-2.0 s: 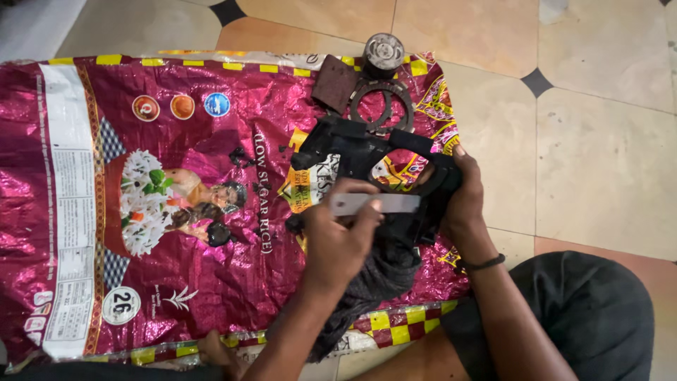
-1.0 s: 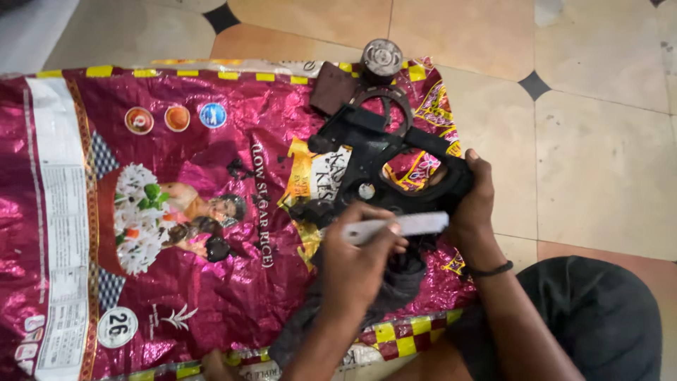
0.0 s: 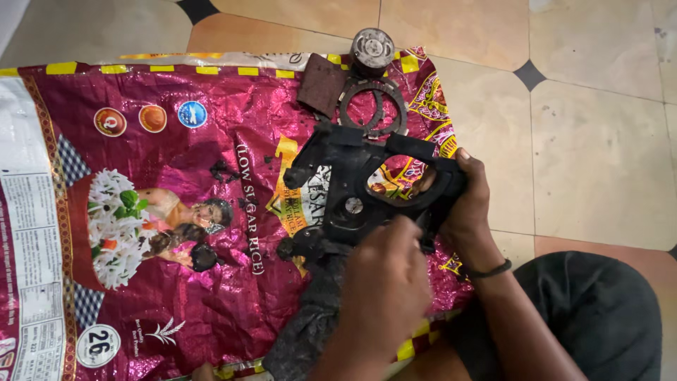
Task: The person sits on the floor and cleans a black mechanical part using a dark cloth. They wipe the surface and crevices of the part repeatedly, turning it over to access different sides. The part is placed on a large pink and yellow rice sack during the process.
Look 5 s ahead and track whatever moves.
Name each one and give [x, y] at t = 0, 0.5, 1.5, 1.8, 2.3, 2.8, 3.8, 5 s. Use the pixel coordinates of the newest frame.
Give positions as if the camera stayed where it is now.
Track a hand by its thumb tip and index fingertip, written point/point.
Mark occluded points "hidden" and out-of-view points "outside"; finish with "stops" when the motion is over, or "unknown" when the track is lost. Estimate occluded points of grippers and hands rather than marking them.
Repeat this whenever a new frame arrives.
black mechanical cover: [372, 193] [371, 196] [379, 198] [378, 198] [378, 196] [371, 189] [376, 203] [500, 244]
flat metal blade: [407, 228] [393, 236] [427, 228] [408, 245] [427, 229] [397, 225] [330, 197] [368, 194]
left hand: [420, 244]/[418, 237] [392, 228]/[390, 224] [410, 246]/[411, 240] [406, 240]/[404, 232] [415, 246]/[415, 240] [389, 221]/[387, 216] [327, 228]/[338, 209] [330, 175]/[326, 160]
right hand: [468, 152]/[429, 180] [467, 153]/[431, 181] [465, 153]/[430, 178] [466, 152]/[433, 174] [467, 152]/[433, 177] [459, 150]/[424, 179] [450, 152]/[421, 181] [427, 216]/[460, 187]

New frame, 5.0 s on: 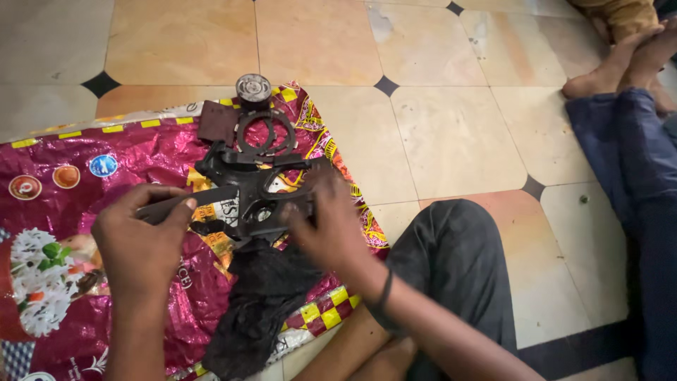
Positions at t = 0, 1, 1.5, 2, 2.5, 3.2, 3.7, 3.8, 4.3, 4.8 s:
black mechanical cover: [262, 194] [262, 194] [262, 194] [262, 194] [262, 194] [246, 206] [230, 208] [228, 208] [229, 212] [227, 217]
flat metal blade: [190, 202] [301, 231] [212, 260] [237, 339] [240, 361] stops
dark cloth: [259, 302] [319, 254] [264, 263] [270, 259] [273, 296] [275, 293] [272, 281] [276, 286] stops
left hand: [190, 202]/[183, 191] [302, 226]/[300, 222] [222, 256]/[220, 250] [246, 295]/[229, 269] [275, 260]/[272, 254] [283, 238]/[291, 232] [263, 212]/[261, 203] [281, 218]/[279, 202] [276, 233]/[281, 223] [281, 212]/[277, 199]
right hand: [288, 213]/[309, 184] [358, 247]/[342, 213] [278, 252]/[257, 230] [290, 281]/[274, 222] [303, 148]/[314, 131] [279, 173]/[288, 145] [261, 177]/[261, 153] [264, 176]/[260, 163] [262, 171]/[261, 172] [277, 152]/[264, 174]

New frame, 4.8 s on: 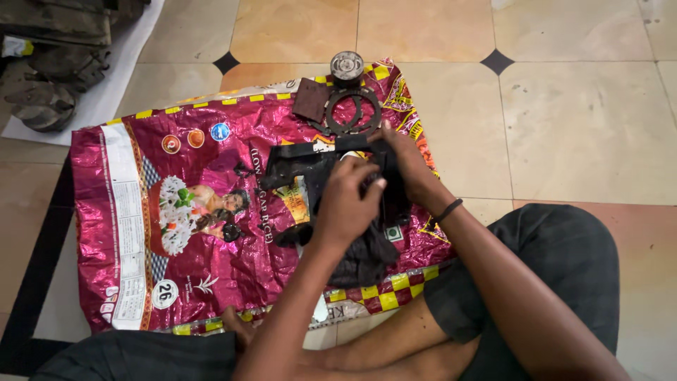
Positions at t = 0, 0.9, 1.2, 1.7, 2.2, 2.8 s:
black mechanical cover: [330, 178] [347, 173] [351, 166] [351, 163] [371, 154] [374, 159]
dark cloth: [362, 252] [367, 251] [371, 248] [376, 244] [382, 237] [361, 239]
left hand: [378, 182]/[377, 169] [384, 187]/[383, 177] [385, 180]/[385, 175] [370, 183]/[375, 169] [388, 174]/[384, 160] [338, 192]/[336, 186]
right hand: [387, 123]/[371, 144] [382, 132]/[380, 152] [383, 132]/[383, 149] [384, 129]/[384, 147] [391, 126]/[390, 146] [389, 126]/[391, 145]

